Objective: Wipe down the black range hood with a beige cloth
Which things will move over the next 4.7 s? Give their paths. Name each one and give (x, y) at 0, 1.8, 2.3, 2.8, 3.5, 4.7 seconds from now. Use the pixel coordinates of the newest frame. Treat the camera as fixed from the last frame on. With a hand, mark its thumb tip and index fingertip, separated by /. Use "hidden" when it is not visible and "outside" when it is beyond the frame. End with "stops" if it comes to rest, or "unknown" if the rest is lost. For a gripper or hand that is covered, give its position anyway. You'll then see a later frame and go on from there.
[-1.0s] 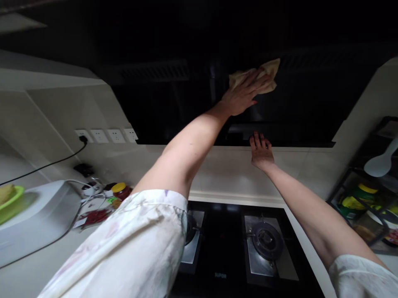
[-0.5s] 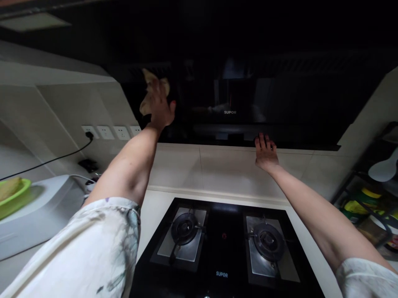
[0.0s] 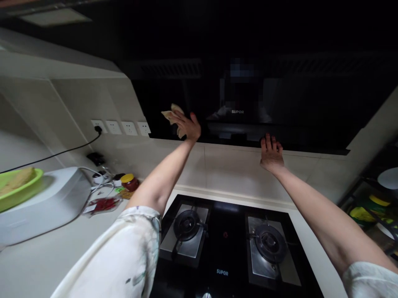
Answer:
tan beige cloth: (176, 119) hidden (253, 163) (249, 162) (292, 149) (355, 271)
right hand: (261, 158)/(262, 139) (265, 157)/(265, 138) (263, 157)/(262, 139) (242, 156)/(242, 148) (297, 150)/(292, 147) (354, 267)/(350, 259)

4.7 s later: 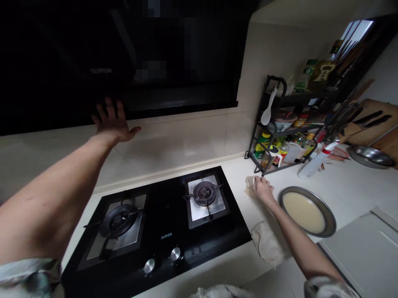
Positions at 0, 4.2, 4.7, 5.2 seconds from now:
tan beige cloth: (252, 186) (250, 195) (250, 195) hidden
pale cream cloth: (269, 243) (214, 98) (170, 102) (11, 123)
right hand: (251, 184)/(251, 180) (213, 86)/(224, 89) (171, 107)/(181, 93) (50, 144)/(32, 122)

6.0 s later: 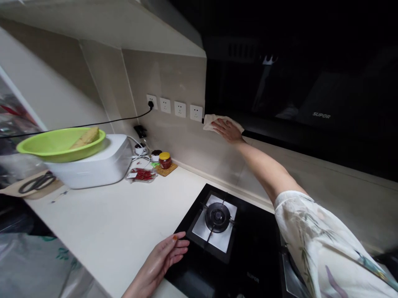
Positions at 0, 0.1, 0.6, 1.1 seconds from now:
pale cream cloth: (221, 125) (227, 127) (244, 132) (268, 139)
left hand: (178, 235)/(185, 236) (185, 234)/(188, 235) (202, 236)/(202, 236) (214, 241)/(216, 240)
right hand: (219, 130)/(211, 127) (226, 132)/(217, 128) (244, 139)/(232, 133) (268, 146)/(255, 141)

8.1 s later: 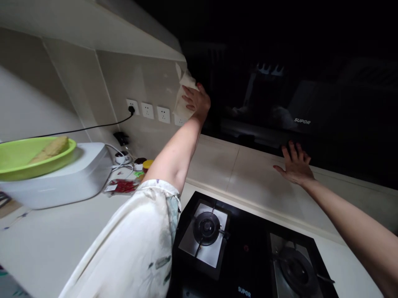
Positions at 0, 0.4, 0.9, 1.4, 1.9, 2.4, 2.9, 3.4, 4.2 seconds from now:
pale cream cloth: hidden (229, 84) (221, 80) (225, 71) (313, 104) (268, 92) (383, 118) (368, 96) (254, 110)
right hand: (274, 163)/(281, 147) (272, 164)/(279, 146) (273, 164)/(279, 146) (272, 165)/(277, 147) (271, 167)/(272, 147) (338, 199)/(327, 181) (392, 165)/outside (389, 171)/outside (344, 173)/(374, 146)

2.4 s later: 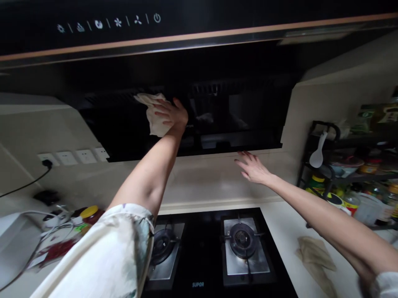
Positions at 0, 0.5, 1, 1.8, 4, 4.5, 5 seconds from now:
pale cream cloth: (156, 113) (240, 108) (221, 98) (158, 128) (77, 108) (89, 128) (97, 104)
left hand: (176, 98)/(166, 95) (250, 128)/(253, 114) (236, 118)/(239, 102) (180, 124)/(165, 118) (88, 120)/(80, 115) (86, 128)/(102, 130) (114, 96)/(101, 95)
right hand: (242, 171)/(234, 161) (264, 134)/(266, 111) (266, 139)/(266, 116) (248, 150)/(253, 125) (225, 177)/(212, 161) (214, 186)/(206, 177) (221, 190)/(215, 180)

